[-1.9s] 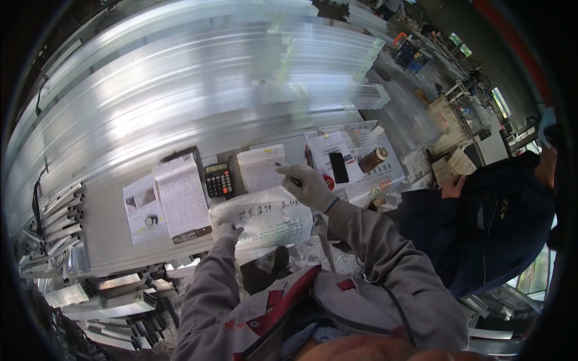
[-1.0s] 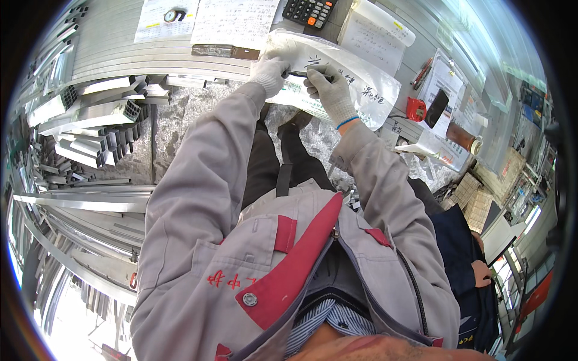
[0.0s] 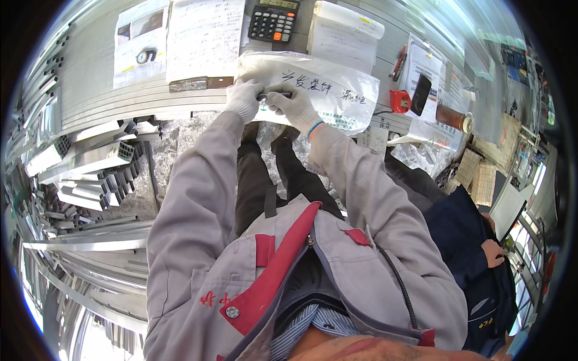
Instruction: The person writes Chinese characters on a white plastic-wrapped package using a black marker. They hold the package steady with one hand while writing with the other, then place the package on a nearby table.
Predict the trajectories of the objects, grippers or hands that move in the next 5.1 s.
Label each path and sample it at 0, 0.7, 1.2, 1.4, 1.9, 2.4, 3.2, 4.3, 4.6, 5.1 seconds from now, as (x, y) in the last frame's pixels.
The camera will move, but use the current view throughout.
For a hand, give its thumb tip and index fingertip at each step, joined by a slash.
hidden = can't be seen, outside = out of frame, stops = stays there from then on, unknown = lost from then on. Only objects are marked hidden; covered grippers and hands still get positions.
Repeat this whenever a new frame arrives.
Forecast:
black marker: (274, 95) (257, 101) (259, 109) stops
black smartphone: (421, 95) (421, 95) (424, 87) (421, 92) (407, 59) (391, 57) stops
clipped stack of printed papers: (424, 74) (424, 74) (424, 74) (424, 74) (424, 74) (424, 74) (421, 77) (438, 87) (440, 88) (455, 94)
left hand: (257, 96)/(261, 94) (257, 102)/(259, 98) (260, 103)/(254, 103) stops
right hand: (268, 96)/(265, 93) (257, 105)/(261, 99) (403, 90)/(417, 89) (412, 93)/(430, 90) (397, 64)/(418, 59) (407, 67)/(420, 66) (410, 82)/(413, 82) (466, 101)/(470, 99) (469, 106)/(471, 107) (493, 129)/(496, 124)

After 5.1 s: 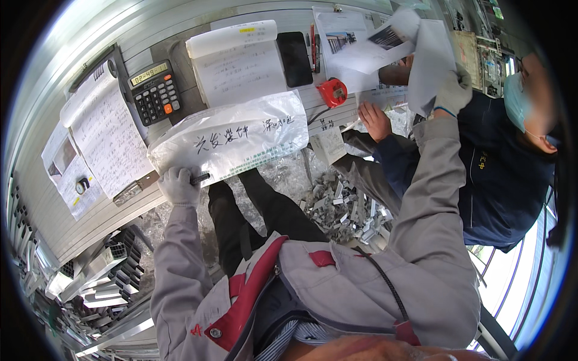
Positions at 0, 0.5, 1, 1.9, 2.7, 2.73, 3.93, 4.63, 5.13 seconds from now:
red tape measure: (332, 92) (332, 92) (332, 92) (299, 66) (231, 68) stops
clipped stack of printed papers: (393, 50) (393, 51) (353, 45) (349, 39) (349, 52) (348, 53) (348, 57) (353, 62) (339, 66)
right hand: (452, 71)/(453, 64) (463, 57)/(458, 42) (334, 77)/(344, 64) (294, 77)/(305, 51) (338, 22)/(354, 17) (338, 21)/(356, 16) (356, 44)/(353, 45) (346, 21)/(349, 21) (307, 25)/(301, 16)

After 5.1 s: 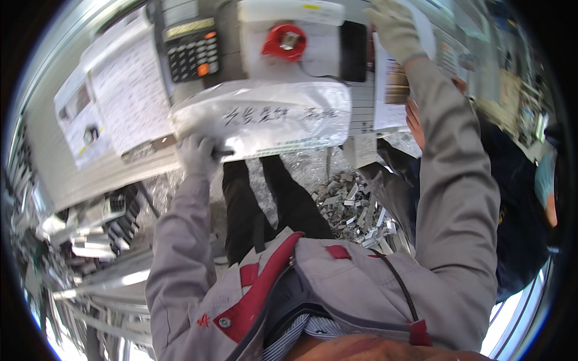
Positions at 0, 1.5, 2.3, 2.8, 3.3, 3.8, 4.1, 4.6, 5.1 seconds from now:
black marker: (220, 153) (236, 136) (282, 118) (285, 114) (286, 114) (288, 119) stops
black marker cap: hidden hidden (209, 205) (203, 188) (196, 169) (190, 148) (192, 146) hidden hidden
clipped stack of printed papers: (396, 72) (397, 90) stops
left hand: (218, 141)/(214, 143) (223, 139)/(215, 140) (199, 176)/(206, 194) (245, 234)/(242, 234) (199, 194)/(204, 191) (194, 136)/(195, 127) (200, 130)/(199, 125) stops
right hand: (375, 21)/(370, 9) (253, 128)/(249, 129) (298, 112)/(299, 114) (299, 108)/(297, 108) (299, 107)/(297, 107) (301, 110)/(298, 108) (302, 114)/(300, 110) stops

